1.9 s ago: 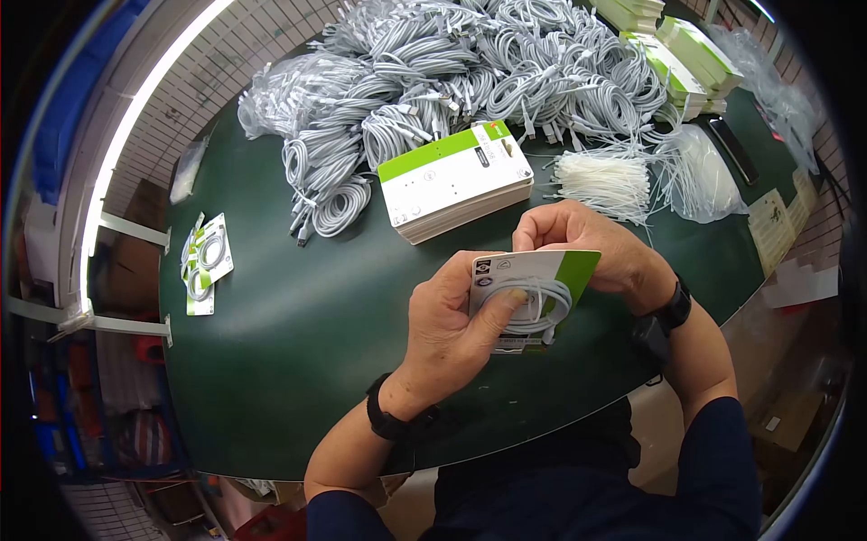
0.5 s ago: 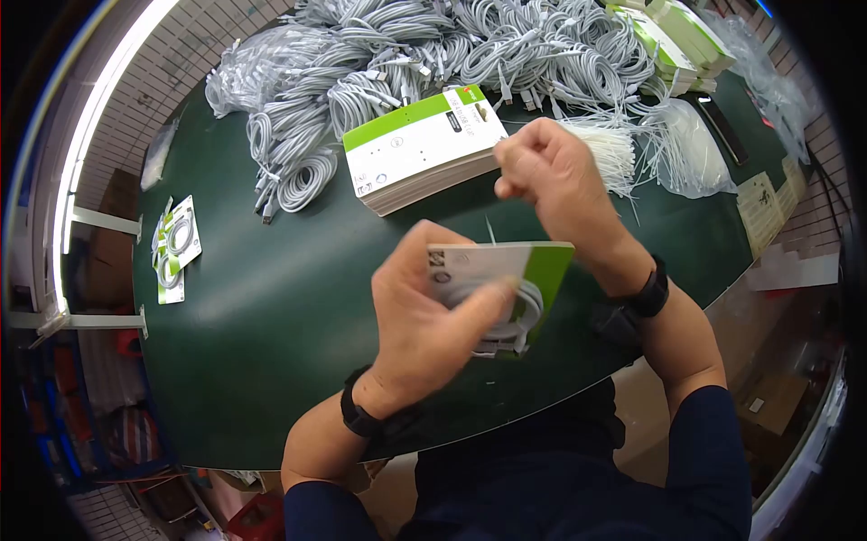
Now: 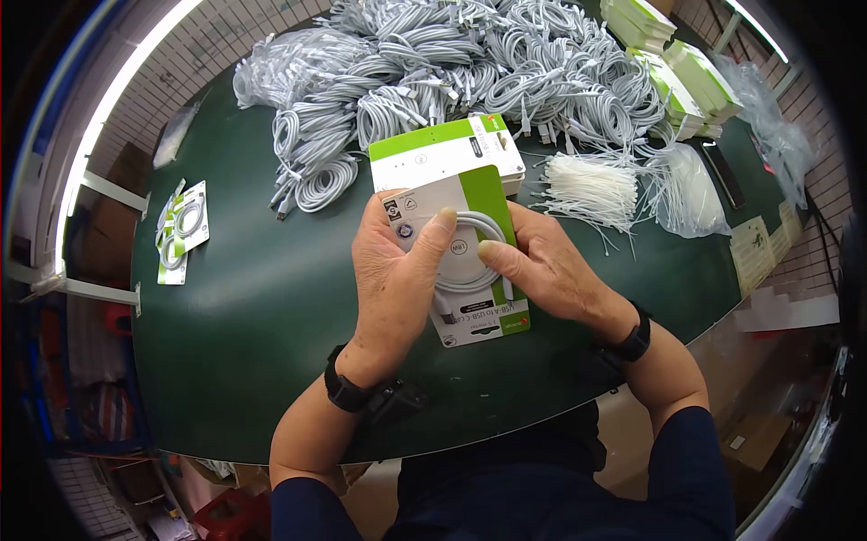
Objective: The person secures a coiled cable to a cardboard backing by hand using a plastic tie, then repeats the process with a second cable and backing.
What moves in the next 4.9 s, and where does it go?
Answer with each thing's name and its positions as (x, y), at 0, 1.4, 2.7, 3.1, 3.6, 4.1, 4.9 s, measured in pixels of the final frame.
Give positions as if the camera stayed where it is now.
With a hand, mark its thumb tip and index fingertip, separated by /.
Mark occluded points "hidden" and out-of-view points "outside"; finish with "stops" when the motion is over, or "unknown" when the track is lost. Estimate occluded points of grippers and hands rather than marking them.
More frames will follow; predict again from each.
green and white card with attached coiled cable: (461, 257) (209, 192) (211, 204) stops
coiled white USB cable: hidden hidden (307, 174) (451, 249) (395, 250) (507, 351) (462, 204)
left hand: (447, 213)/(431, 192) (183, 203)/(187, 186) (276, 161)/(299, 151) (440, 229)/(453, 227) (399, 237)/(380, 260) (505, 357)/(464, 354) (388, 200)/(436, 178)
right hand: (481, 242)/(464, 224) (488, 243)/(472, 232) (472, 268)/(467, 263) (506, 229)/(473, 218) (494, 250)/(473, 259) (513, 316)/(462, 292) (516, 181)/(466, 212)

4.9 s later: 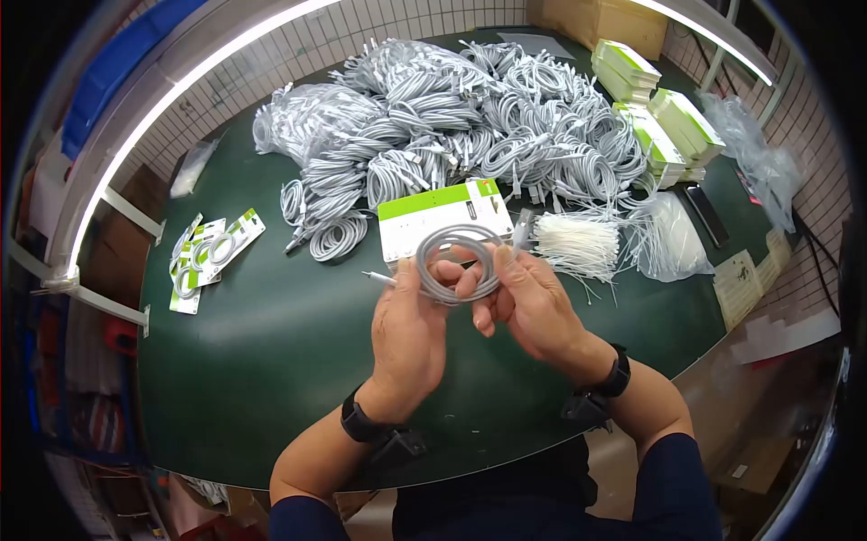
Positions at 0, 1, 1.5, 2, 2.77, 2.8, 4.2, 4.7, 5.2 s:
coiled white USB cable: (457, 264) (441, 306) (437, 297) (439, 299) (437, 315) (437, 318) (437, 329) (441, 305) (462, 271)
left hand: (395, 258)/(436, 239) (413, 260)/(428, 265) (408, 257)/(423, 258) (430, 266)/(434, 255) (418, 279)/(437, 279) (417, 280)/(438, 282) (434, 311)/(432, 300) (436, 296)/(402, 234) (512, 342)/(517, 262)
right hand: (502, 244)/(460, 270) (470, 278)/(446, 299) (460, 302)/(449, 261) (475, 275)/(446, 285) (455, 309)/(448, 325) (455, 310)/(450, 328) (448, 332)/(460, 347) (455, 306)/(463, 332) (494, 271)/(483, 308)

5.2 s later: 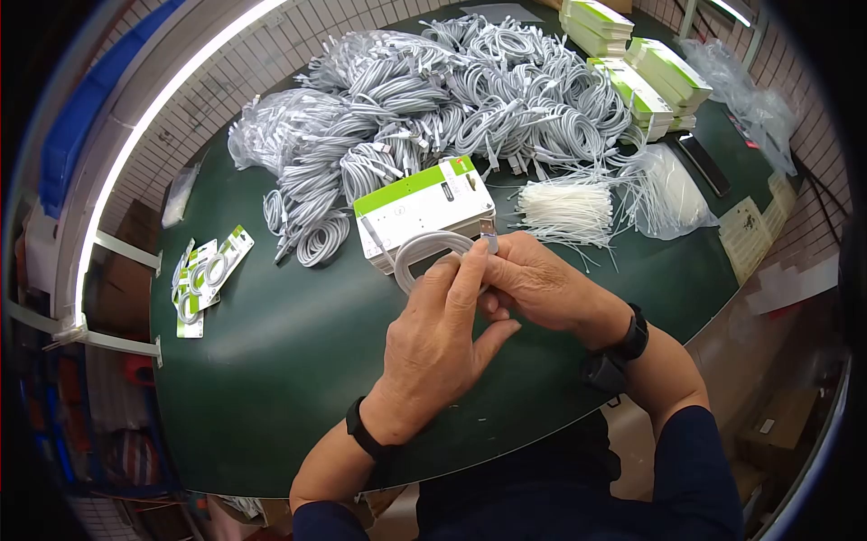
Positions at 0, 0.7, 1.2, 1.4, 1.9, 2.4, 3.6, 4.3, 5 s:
coiled white USB cable: (433, 260) (432, 268) (409, 264) (408, 262) (439, 280) (455, 281) (495, 189) (447, 246) (429, 285)
green and white backing card: (423, 204) (423, 204) (423, 204) (423, 204) (423, 204) (423, 204) (433, 198) (457, 298) (415, 337)
left hand: (501, 326)/(488, 242) (466, 314)/(479, 293) (455, 321)/(459, 309) (449, 327)/(459, 309) (453, 344)/(469, 325) (458, 350)/(476, 334) (431, 244)/(413, 178) (450, 311)/(448, 301) (380, 321)/(449, 327)
right hand: (467, 255)/(463, 294) (470, 244)/(442, 227) (470, 316)/(429, 267) (449, 315)/(422, 280) (478, 330)/(459, 299) (493, 335)/(486, 309) (508, 237)/(510, 213) (464, 294)/(460, 272) (465, 329)/(445, 317)

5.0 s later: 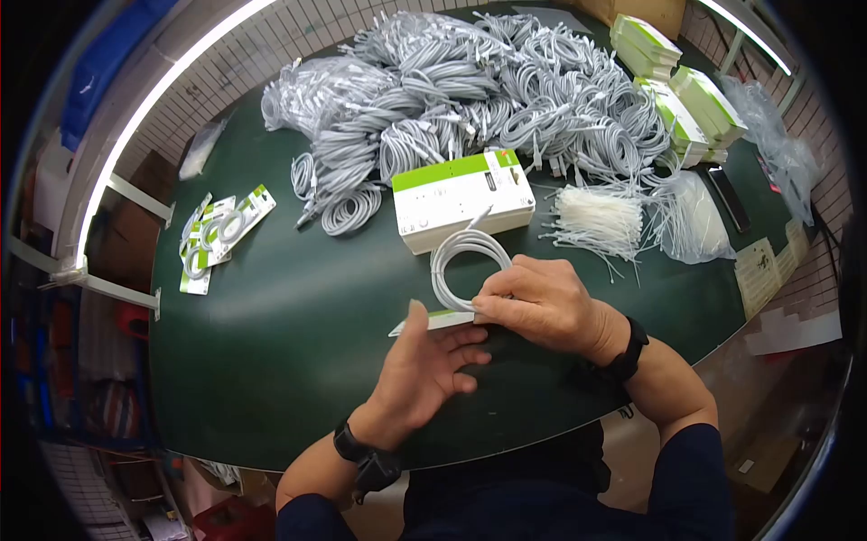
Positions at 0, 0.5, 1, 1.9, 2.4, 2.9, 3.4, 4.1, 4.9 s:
coiled white USB cable: (470, 269) (462, 287) (479, 260) (460, 283) (462, 281) (457, 278) (425, 241) (460, 270) (580, 385)
green and white backing card: (440, 321) (448, 312) (465, 275) (451, 297) (453, 296) (450, 280) (437, 244) (462, 261) (533, 366)
left hand: (410, 299)/(477, 315) (440, 336)/(461, 312) (467, 311)/(489, 291) (453, 283)/(453, 262) (454, 282)/(456, 266) (445, 281)/(439, 256) (412, 245)/(404, 228) (450, 279)/(444, 265) (497, 380)/(521, 355)
right hand: (498, 318)/(483, 304) (492, 332)/(487, 322) (499, 315)/(494, 294) (481, 340)/(472, 316) (481, 330)/(481, 315) (478, 333)/(471, 309) (577, 255)/(585, 243) (576, 221)/(582, 218) (554, 246)/(556, 244)

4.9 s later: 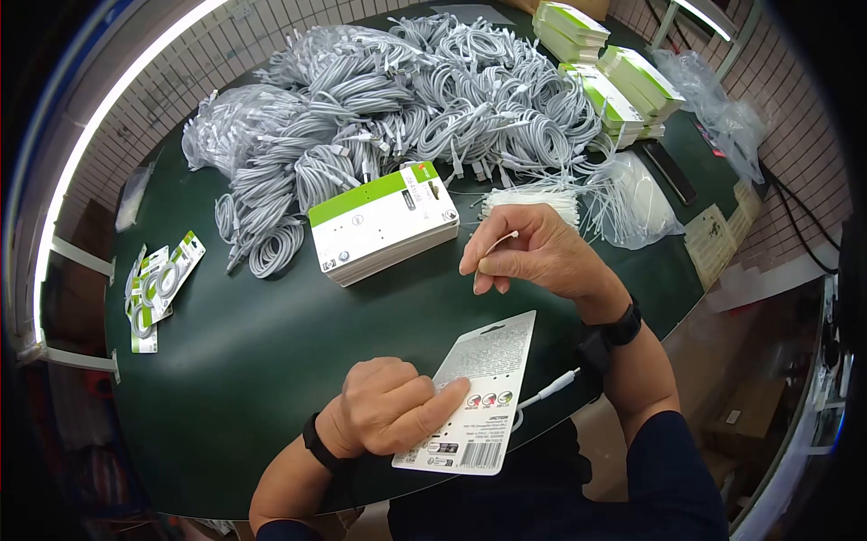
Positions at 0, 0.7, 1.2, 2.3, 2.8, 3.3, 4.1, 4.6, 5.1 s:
coiled white USB cable: (530, 403) (542, 404) (558, 420) (556, 423) (561, 419) (467, 381) (395, 236) (385, 247) (392, 244)
green and white backing card: (474, 395) (473, 404) (485, 423) (484, 427) (486, 431) (437, 367) (402, 233) (383, 238) (389, 241)
white plastic zip tie: (499, 242) (440, 258) (506, 347) (491, 351) (480, 379) (438, 317) (410, 293) (419, 336) (432, 336)
left hand: (442, 410)/(460, 384) (444, 413)/(463, 386) (446, 427)/(470, 406) (445, 431)/(466, 403) (457, 422)/(473, 401) (432, 374)/(430, 341) (384, 244)/(365, 223) (373, 252)/(353, 231) (380, 256)/(355, 232)
right hand: (480, 265)/(482, 262) (461, 273)/(468, 273) (464, 374)/(464, 359) (450, 381)/(461, 360) (470, 395)/(467, 387) (501, 241)/(504, 207) (441, 307)/(422, 292) (438, 330)/(417, 320) (428, 300)/(419, 294)

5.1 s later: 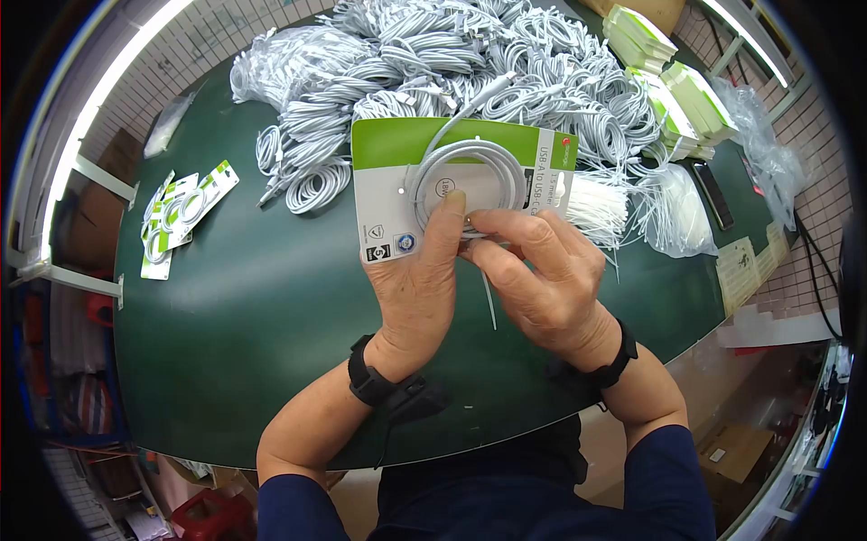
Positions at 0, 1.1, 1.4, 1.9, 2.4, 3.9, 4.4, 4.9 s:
coiled white USB cable: (467, 189) (478, 175) (479, 178) (485, 183) (497, 193) (497, 196) stops
green and white backing card: (465, 185) (469, 174) (470, 176) (476, 181) (487, 194) (486, 188) (488, 189) (494, 195)
white plastic zip tie: (488, 293) (487, 297) (484, 305) (493, 314) (523, 182) (508, 261) (508, 263) (498, 262)
left hand: (454, 198)/(429, 170) (452, 189)/(435, 151) (456, 190)/(441, 155) (461, 196)/(446, 159) (479, 211)/(473, 179) (477, 208)/(474, 182) (479, 209)/(476, 186) (482, 217)/(487, 201)
right hand: (489, 257)/(485, 247) (487, 276)/(489, 264) (485, 289)/(492, 280) (481, 287)/(493, 277) (514, 220)/(520, 201) (515, 254)/(524, 250) (512, 249)/(518, 242) (504, 254)/(507, 241)

